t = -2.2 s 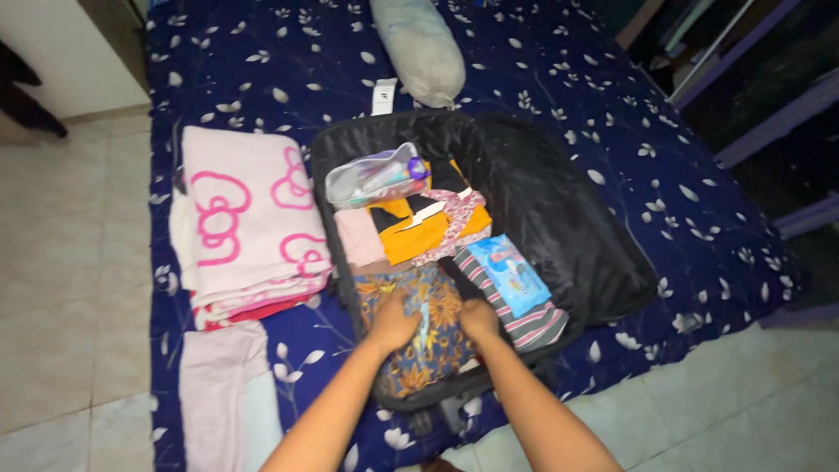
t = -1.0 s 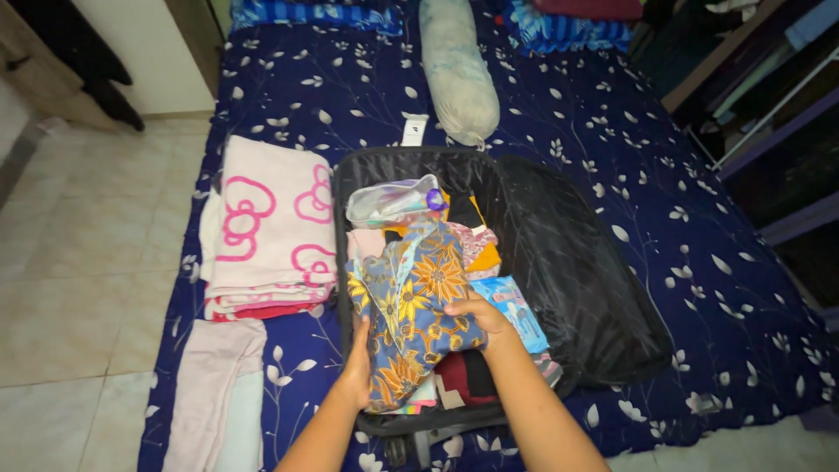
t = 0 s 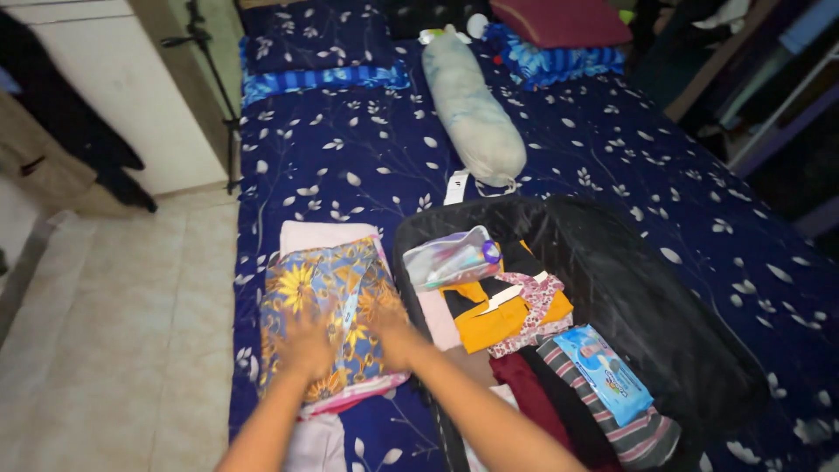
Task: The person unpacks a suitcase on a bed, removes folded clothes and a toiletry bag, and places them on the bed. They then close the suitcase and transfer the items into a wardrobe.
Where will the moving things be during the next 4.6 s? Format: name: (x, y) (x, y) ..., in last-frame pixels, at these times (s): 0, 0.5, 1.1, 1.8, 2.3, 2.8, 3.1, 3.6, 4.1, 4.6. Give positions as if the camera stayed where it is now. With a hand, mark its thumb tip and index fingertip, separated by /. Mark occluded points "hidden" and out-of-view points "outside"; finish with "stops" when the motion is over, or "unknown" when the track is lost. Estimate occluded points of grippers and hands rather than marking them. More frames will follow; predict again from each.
blue wet wipes pack: (603, 374) (603, 374) (603, 374) (583, 371) (442, 383) (397, 450) (398, 440) (412, 420) stops
gray and pink striped garment: (616, 413) (616, 413) (616, 413) (616, 413) (616, 413) (616, 413) (616, 413) (616, 413) (609, 379) (618, 380)
left hand: (343, 331)/(332, 297) (361, 341)/(351, 316) (494, 358)/(485, 329) (507, 434)/(498, 423) (423, 400)/(412, 382) (384, 463)/(373, 449) (372, 427)/(352, 423) (547, 375)/(544, 363) (593, 392)/(560, 391) (577, 371)/(574, 353)
right hand: (379, 357)/(359, 315) (387, 372)/(361, 340) (565, 363)/(567, 344) (581, 389)/(592, 367) (465, 405)/(447, 374) (431, 389)/(423, 386) (471, 380)/(466, 378) (579, 373)/(584, 356) (596, 405)/(603, 375) (604, 359)/(587, 360)

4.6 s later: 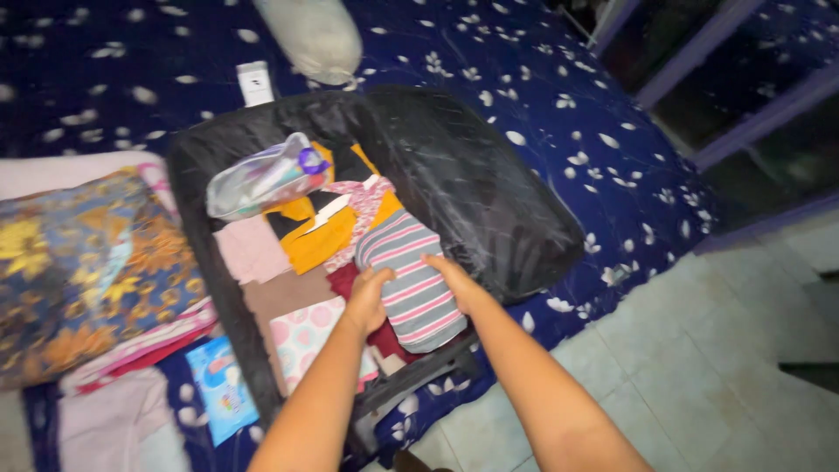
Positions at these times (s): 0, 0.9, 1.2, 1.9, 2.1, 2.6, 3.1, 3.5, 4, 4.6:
gray and pink striped garment: (410, 282) (160, 443) (220, 440) outside stops
black folded garment: (391, 306) (391, 306) (391, 306) (391, 306) (391, 306) (408, 285) (353, 274) (124, 388) (194, 422) (194, 412)
left hand: (394, 277)/(396, 260) (157, 468)/(155, 419) (211, 436)/(198, 406) (297, 279)/(298, 275) (350, 291)/(347, 288) (409, 296)/(404, 299) (349, 293)/(336, 256) (131, 386)/(144, 351) (225, 455)/(197, 415) (241, 321)/(223, 303)
right hand: (426, 260)/(419, 263) (195, 421)/(193, 384) (235, 403)/(249, 349) (358, 272)/(361, 256) (407, 273)/(414, 256) (422, 299)/(440, 279) (383, 262)/(369, 280) (182, 366)/(185, 314) (259, 425)/(235, 377) (300, 298)/(293, 285)

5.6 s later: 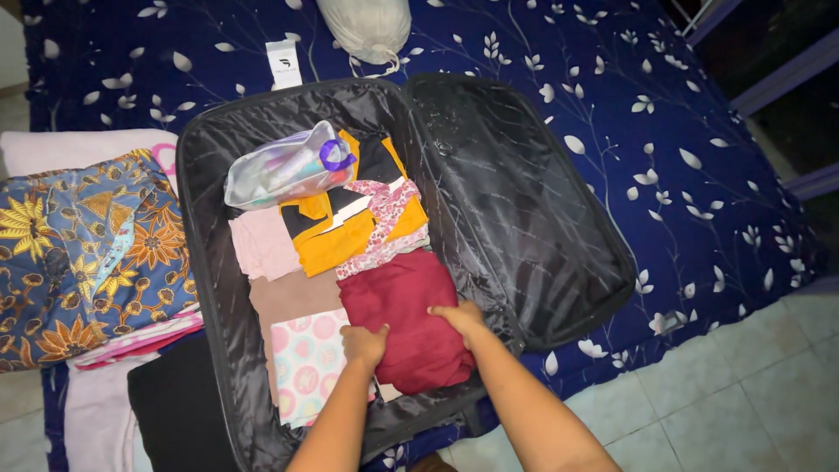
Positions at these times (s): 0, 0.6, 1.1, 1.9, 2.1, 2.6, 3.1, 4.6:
maroon folded garment: (408, 319) (411, 319) (255, 343) (192, 430) (192, 429) (136, 457) stops
beige folded cloth: (388, 389) (388, 389) (388, 389) (388, 389) (388, 389) (388, 389) (399, 336) (95, 418)
left hand: (388, 325)/(346, 331) (391, 314)/(395, 298) (200, 362)/(226, 332) (188, 461)/(161, 418) (188, 451)/(171, 415) (289, 335)/(289, 322) (387, 349)/(373, 342) (69, 423)/(100, 383)
right hand: (430, 309)/(439, 305) (435, 293)/(425, 297) (300, 318)/(289, 299) (237, 417)/(253, 359) (239, 414)/(254, 356) (335, 322)/(333, 311) (434, 334)/(442, 323) (159, 409)/(154, 359)

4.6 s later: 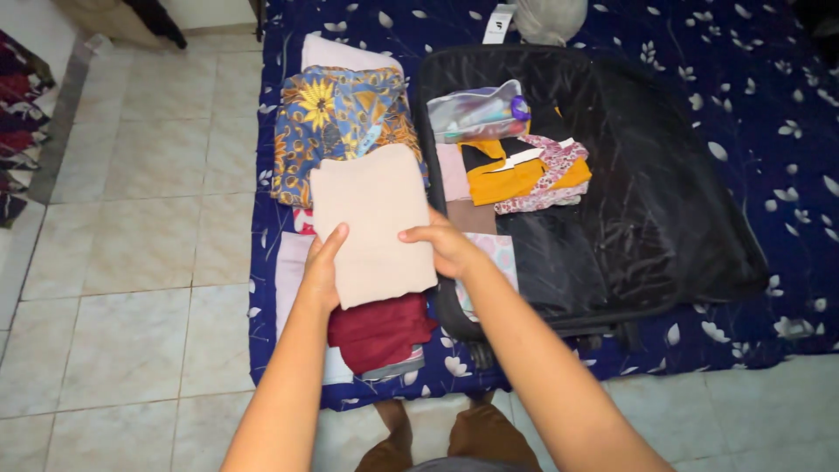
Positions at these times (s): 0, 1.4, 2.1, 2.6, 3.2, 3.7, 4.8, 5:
beige folded cloth: (374, 226) (379, 292) stops
pastel polka-dot cloth: (492, 269) (492, 269) (470, 285) (484, 289) (475, 219) (374, 188) (354, 139) (351, 127)
left hand: (344, 230)/(350, 217) (468, 222)/(464, 209) (463, 291)/(428, 269) (485, 282)/(474, 283) (458, 220)/(447, 200) (351, 190)/(349, 177) (343, 148)/(321, 115) (342, 149)/(315, 115)
right hand: (406, 239)/(394, 208) (492, 242)/(485, 234) (488, 292)/(489, 286) (495, 286)/(494, 287) (506, 219)/(482, 215) (415, 168)/(406, 165) (381, 154)/(391, 114) (394, 155)/(396, 129)

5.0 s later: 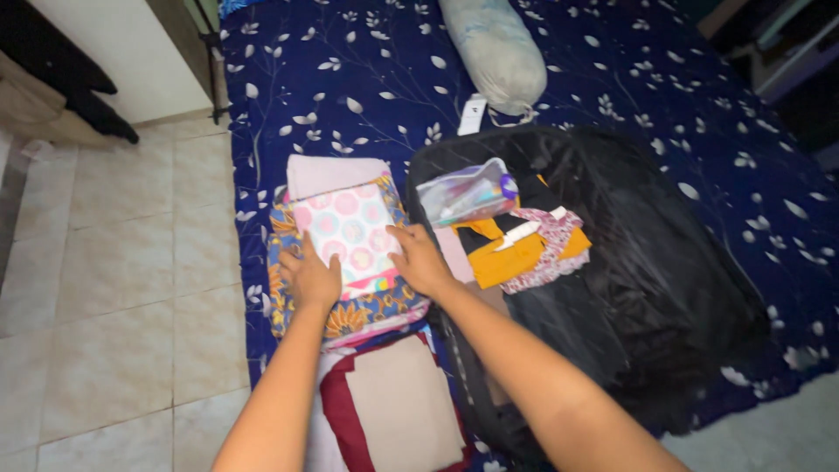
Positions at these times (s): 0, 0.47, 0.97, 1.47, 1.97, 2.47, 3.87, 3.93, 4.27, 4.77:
brown folded cloth: (492, 315) (492, 315) (473, 346) (490, 354) (513, 337) (385, 343) (376, 380) stops
left hand: (338, 258)/(305, 229) (491, 285)/(488, 262) (486, 353)/(446, 342) (496, 355)/(471, 365) (514, 327)/(505, 305) (371, 369)/(336, 318) (448, 344)/(427, 320) (470, 334)/(450, 309) (528, 301)/(508, 279) (491, 273)/(468, 265)
right hand: (396, 257)/(394, 230) (535, 281)/(534, 287) (504, 359)/(503, 354) (510, 356)/(499, 358) (528, 316)/(508, 313) (418, 348)/(406, 314) (480, 350)/(484, 319) (501, 335)/(507, 309) (577, 304)/(583, 288) (568, 246)/(568, 235)

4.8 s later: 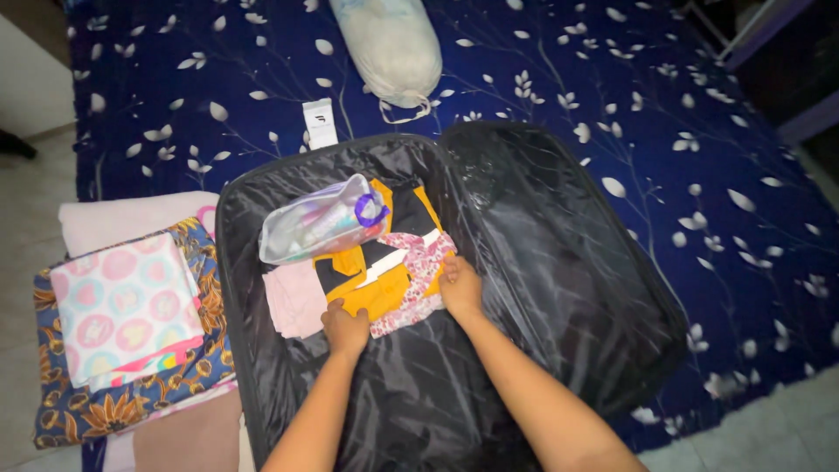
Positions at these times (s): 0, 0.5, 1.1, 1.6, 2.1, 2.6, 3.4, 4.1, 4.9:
clear toiletry bag with purple trim: (323, 220) (320, 220) (326, 245) (351, 348) outside outside outside outside hidden
left hand: (361, 311)/(337, 302) (312, 244)/(322, 256) (318, 275)/(315, 272) (330, 320)/(334, 305) (205, 418)/(256, 413) outside outside (227, 421)/(207, 399) (366, 321)/(354, 328)
right hand: (445, 276)/(447, 262) (373, 223)/(388, 211) (364, 273)/(369, 243) (368, 330)/(363, 325) outside/(278, 424) outside outside (400, 387)/(400, 371) (464, 296)/(463, 284)

